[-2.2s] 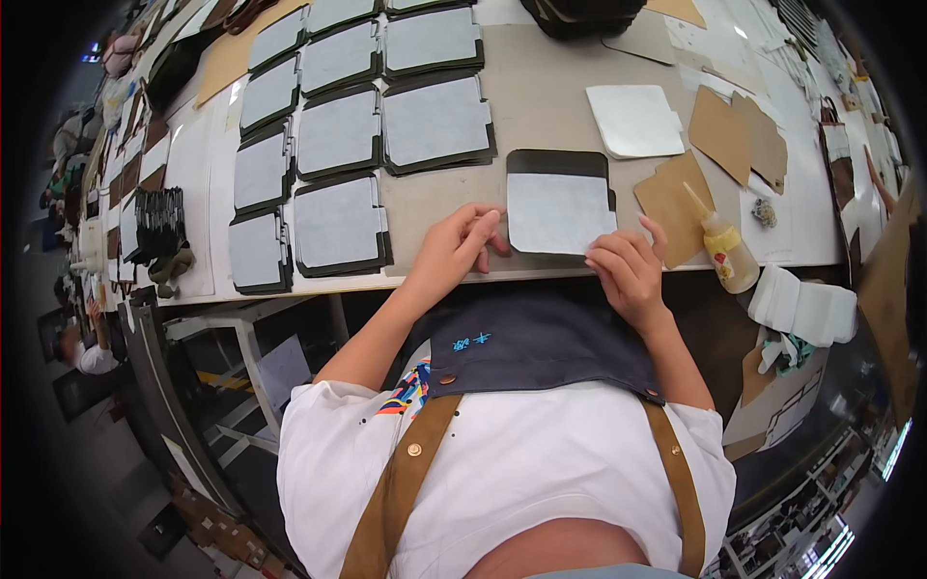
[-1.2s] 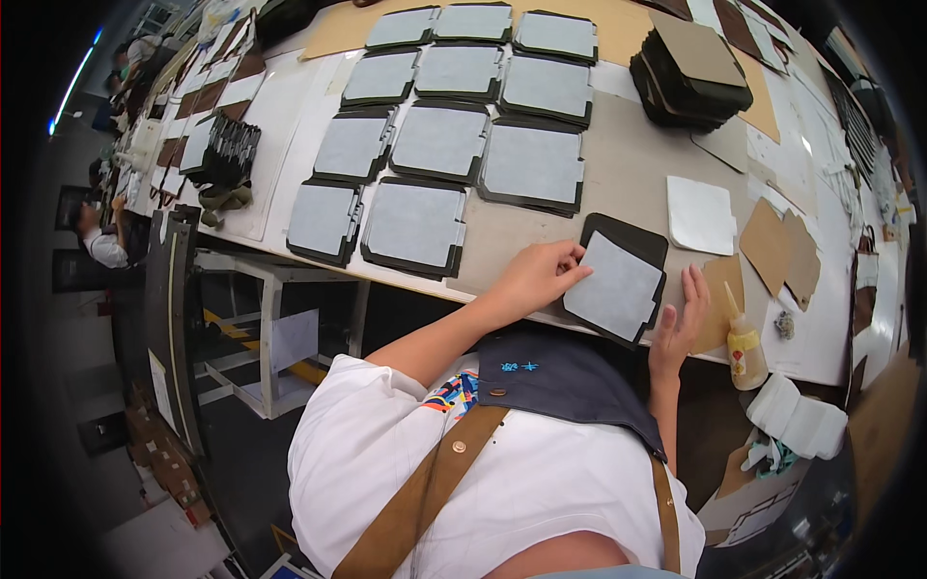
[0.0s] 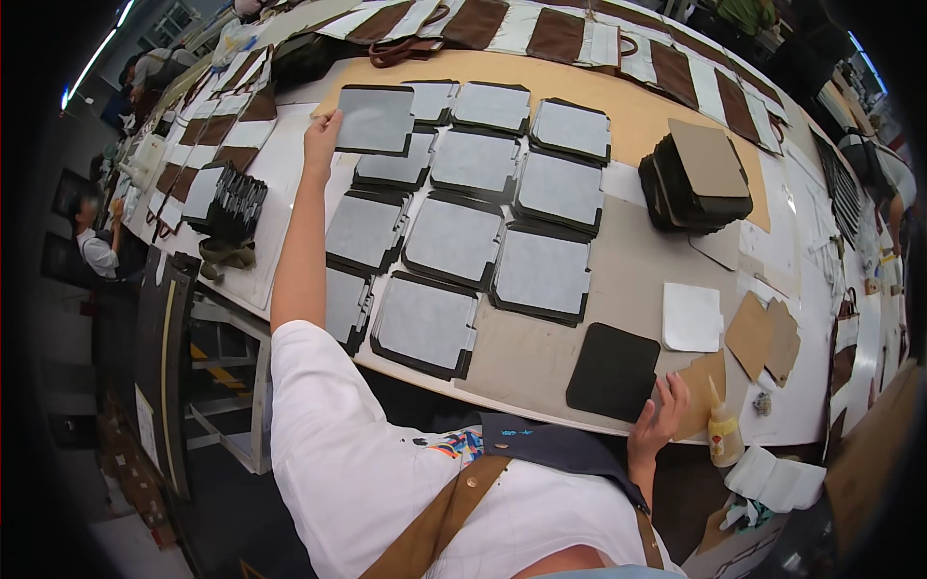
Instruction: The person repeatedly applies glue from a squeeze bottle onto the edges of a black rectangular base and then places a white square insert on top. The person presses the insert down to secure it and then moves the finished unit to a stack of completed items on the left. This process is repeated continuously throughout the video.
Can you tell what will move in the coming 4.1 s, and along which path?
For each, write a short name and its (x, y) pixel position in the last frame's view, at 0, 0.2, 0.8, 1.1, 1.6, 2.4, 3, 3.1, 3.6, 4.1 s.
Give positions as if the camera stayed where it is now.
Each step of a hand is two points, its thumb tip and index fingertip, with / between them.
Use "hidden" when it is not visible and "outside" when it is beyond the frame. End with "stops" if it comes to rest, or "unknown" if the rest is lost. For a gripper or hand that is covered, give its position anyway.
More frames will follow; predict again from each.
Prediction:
black base with white lining: (374, 119) (394, 138) (400, 153) stops
glue squeeze bottle: (724, 436) (724, 436) (724, 436) (720, 434) (743, 434) (699, 404) stops
left hand: (339, 112)/(343, 112) (362, 123)/(367, 126) (439, 158)/(447, 153) (549, 322)/(559, 313) (575, 387)/(603, 353) (562, 377)/(577, 368) (550, 388)/(563, 382) stops
right hand: (650, 398)/(661, 381) (651, 399)/(661, 383) (679, 411)/(694, 394) (728, 442)/(744, 439) (747, 451)/(765, 437) (696, 414)/(732, 404) (696, 413)/(732, 403) (698, 413)/(732, 403) (697, 413)/(732, 404) (688, 414)/(726, 403)

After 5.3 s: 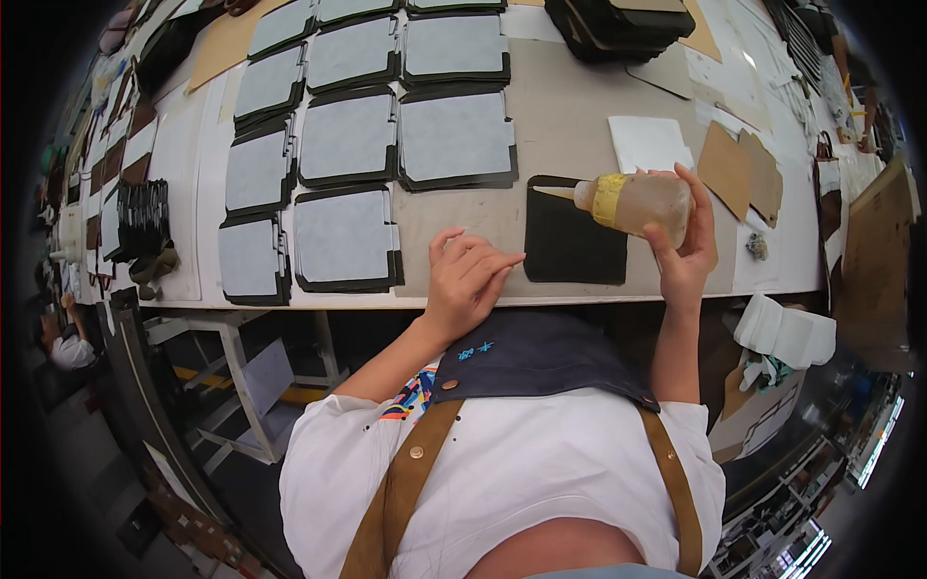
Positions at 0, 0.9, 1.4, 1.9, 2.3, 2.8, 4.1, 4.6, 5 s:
glue squeeze bottle: (632, 204) (611, 248) (722, 217) (714, 202) (719, 219) (727, 234) (720, 287) (687, 342) (674, 347)
right hand: (639, 226)/(678, 165) (628, 264)/(645, 192) (751, 230)/(744, 187) (715, 208)/(734, 170) (713, 227)/(733, 181) (715, 250)/(738, 197) (729, 301)/(737, 250) (668, 350)/(717, 339) (641, 354)/(698, 342)

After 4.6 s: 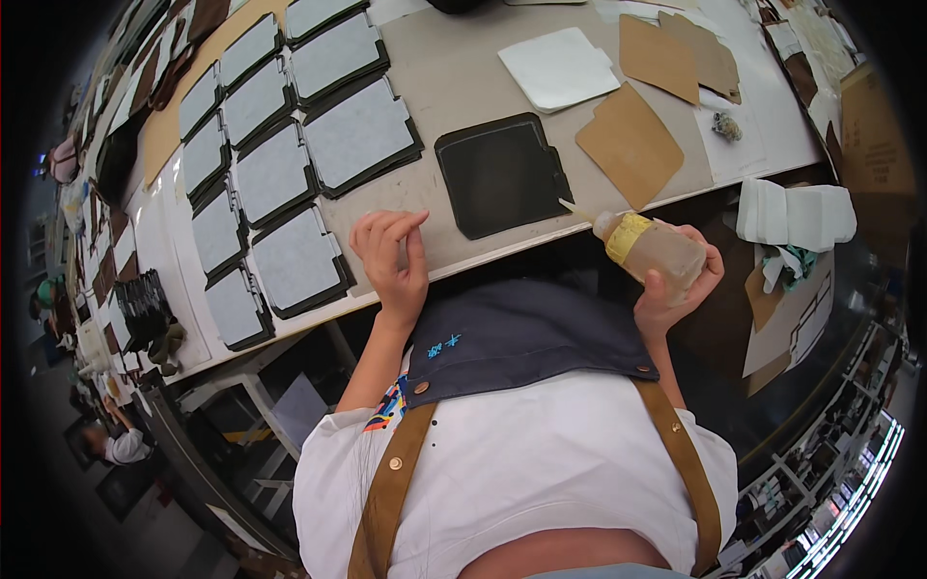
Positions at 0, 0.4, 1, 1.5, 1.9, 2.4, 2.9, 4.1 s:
white square insert: (558, 68) (558, 68) (558, 68) (558, 68) (558, 68) (559, 61) (722, 45) (523, 168)
glue squeeze bottle: (650, 250) (630, 260) (551, 274) (712, 186) (697, 176) stops
left hand: (417, 228)/(422, 216) (414, 227)/(420, 215) (388, 238)/(364, 205) (387, 236)/(367, 205) (399, 225)/(384, 190) (521, 121)/(532, 95) (522, 99)/(524, 73) (479, 182)/(468, 145)
right hand: (647, 269)/(706, 240) (615, 282)/(682, 249) (531, 309)/(605, 259) (735, 205)/(735, 192) (591, 125)/(597, 94) (555, 88)/(563, 86) (763, 51)/(758, 46) (569, 159)/(572, 155)

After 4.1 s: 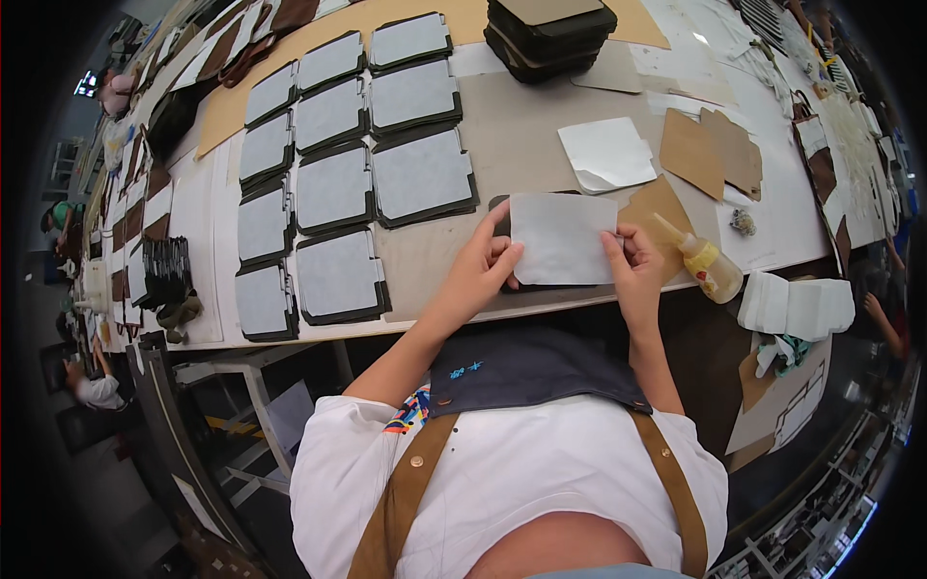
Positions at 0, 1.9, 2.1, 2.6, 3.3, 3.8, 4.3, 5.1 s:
white square insert: (563, 239) (542, 240) stops
left hand: (524, 244)/(518, 208) (497, 263)/(500, 236) (494, 253)/(495, 224) (527, 287)/(514, 218) (504, 336)/(525, 279) (478, 294)/(484, 263) (464, 288)/(475, 268) (484, 263)/(482, 257)
right hand: (602, 237)/(605, 234) (581, 237)/(586, 219) (585, 235)/(594, 211) (559, 277)/(580, 209) (566, 327)/(571, 274) (565, 289)/(563, 283) (570, 287)/(568, 287) (572, 279)/(571, 276)

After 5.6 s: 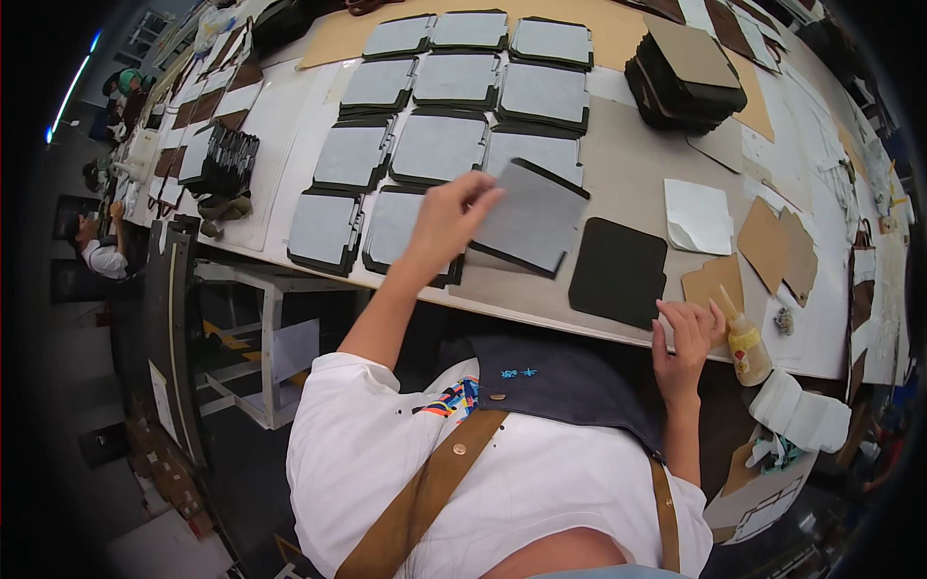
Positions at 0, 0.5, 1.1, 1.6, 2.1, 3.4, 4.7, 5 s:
black rectangular base: (530, 217) (353, 152) stops
white square insert: (530, 217) (352, 152) (360, 150) stops
glue squeeze bottle: (747, 349) (747, 349) (748, 351) (781, 358) (771, 340) (721, 306) (670, 284) (648, 269)
left hand: (495, 194)/(489, 188) (322, 135)/(323, 138) (443, 134)/(445, 121) (361, 156)/(379, 130) (364, 140)/(378, 114) (527, 180)/(549, 176) stops
right hand: (657, 322)/(661, 305) (739, 321)/(750, 307) (754, 366)/(763, 356) (797, 383)/(790, 354) (783, 367)/(782, 344) (717, 316)/(750, 313) (652, 300)/(704, 285) (633, 290)/(687, 264)

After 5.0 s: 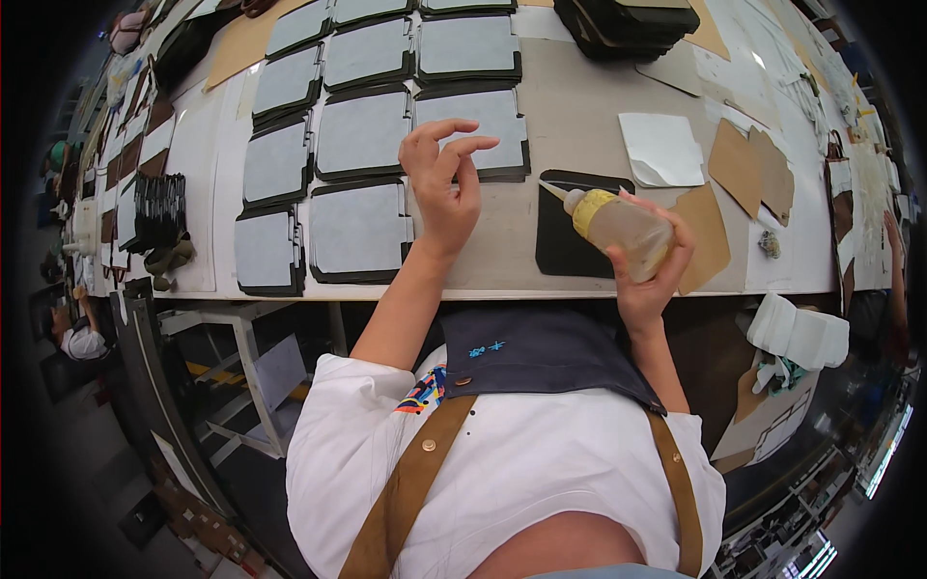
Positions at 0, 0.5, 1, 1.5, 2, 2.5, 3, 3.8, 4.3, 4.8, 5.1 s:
glue squeeze bottle: (618, 229) (634, 183) (630, 203) (703, 215) (718, 194) (715, 205) (718, 221) (713, 237) (713, 259) (701, 327) (684, 331)
right hand: (605, 246)/(660, 207) (640, 196)/(669, 140) (638, 215)/(661, 154) (742, 234)/(707, 179) (741, 207)/(744, 168) (731, 218)/(737, 173) (732, 240)/(743, 185) (727, 262)/(736, 200) (733, 283)/(735, 217) (710, 342)/(729, 314) (682, 346)/(721, 330)

